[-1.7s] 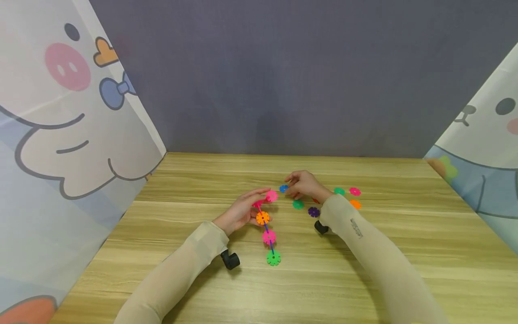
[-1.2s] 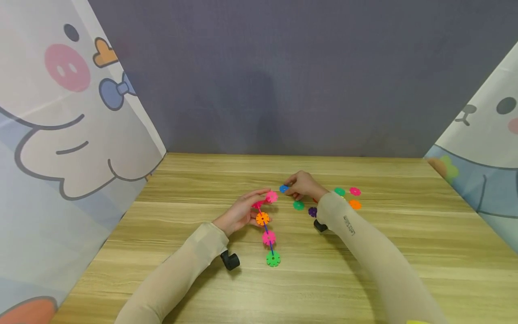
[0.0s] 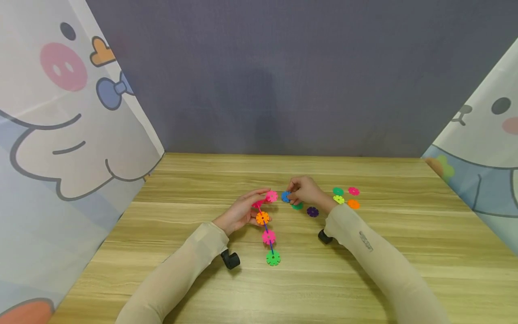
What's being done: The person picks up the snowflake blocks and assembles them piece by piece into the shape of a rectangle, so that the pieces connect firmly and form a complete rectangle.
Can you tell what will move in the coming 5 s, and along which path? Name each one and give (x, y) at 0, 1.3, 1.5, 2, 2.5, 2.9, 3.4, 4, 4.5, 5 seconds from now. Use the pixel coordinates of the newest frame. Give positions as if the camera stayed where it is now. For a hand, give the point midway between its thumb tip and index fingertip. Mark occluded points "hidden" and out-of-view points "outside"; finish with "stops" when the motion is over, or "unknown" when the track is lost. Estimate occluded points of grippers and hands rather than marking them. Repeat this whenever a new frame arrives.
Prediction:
multicolored snowflake block assembly: (264, 222) (266, 223) (267, 223) (268, 222) (271, 222) (274, 224) (273, 222) stops
blue snowflake block: (286, 196) (285, 193) (285, 193) (283, 194) (282, 191) (282, 192) (276, 191) (267, 188) stops
right hand: (288, 198) (290, 196) (288, 196) (287, 196) (286, 194) (284, 193) (294, 189) (298, 204) (297, 208) (299, 210)

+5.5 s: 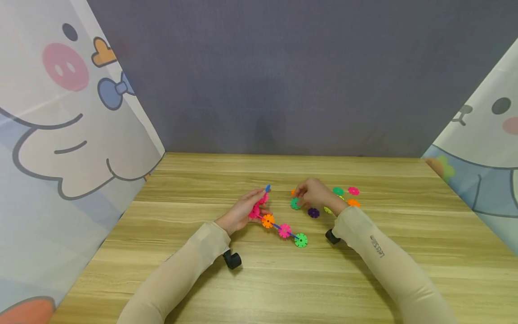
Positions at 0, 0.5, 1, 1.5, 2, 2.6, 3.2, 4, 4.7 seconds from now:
teal snowflake block: (295, 203) (291, 195) (282, 188) (276, 183) (274, 182) (271, 185) (275, 186) (273, 185) (270, 186)
right hand: (296, 204) (291, 193) (284, 186) (277, 180) (275, 180) (272, 183) (275, 184) (273, 183) (279, 180)

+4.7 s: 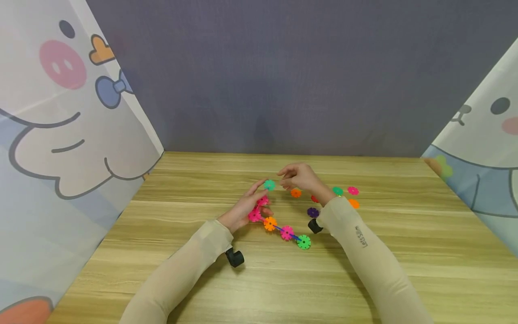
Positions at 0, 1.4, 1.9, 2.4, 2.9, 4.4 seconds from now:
teal snowflake block: (270, 185) (259, 182) (261, 184) stops
orange snowflake block: (296, 193) (296, 193) (294, 193) (288, 195) (279, 193) (272, 186)
right hand: (279, 180) (297, 195) (295, 195) (290, 196) (282, 195) (276, 191)

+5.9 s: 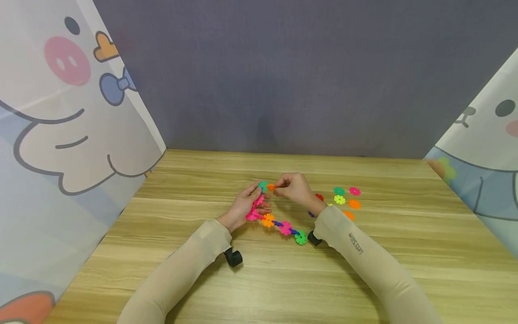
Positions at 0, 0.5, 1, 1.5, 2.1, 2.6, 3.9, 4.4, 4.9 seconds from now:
purple snowflake block: (311, 214) (311, 214) (311, 214) (311, 214) (311, 214) (311, 214) (307, 211) (292, 202) (282, 197)
right hand: (273, 192) (273, 193) (275, 192) (282, 188) (301, 197) (316, 214) (311, 213) (296, 202) (286, 199)

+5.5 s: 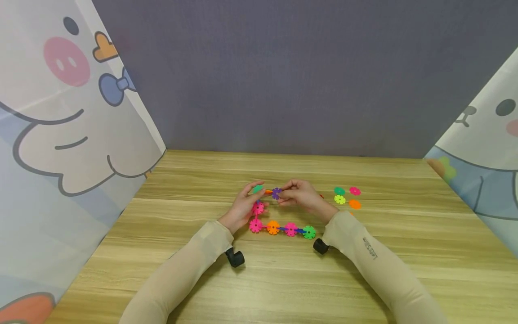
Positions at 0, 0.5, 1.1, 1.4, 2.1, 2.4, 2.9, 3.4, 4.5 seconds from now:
right hand: (280, 194) (279, 193) (277, 193) (277, 193) (278, 192) (279, 191) (278, 192) (295, 189) (331, 214)

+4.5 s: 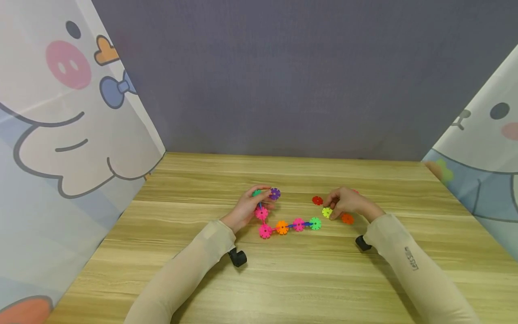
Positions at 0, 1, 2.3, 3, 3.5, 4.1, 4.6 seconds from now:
yellow snowflake block: (327, 212) (320, 208) (291, 197) stops
right hand: (330, 217) (325, 210) (295, 200) (295, 198) (292, 197) (292, 198) (299, 196)

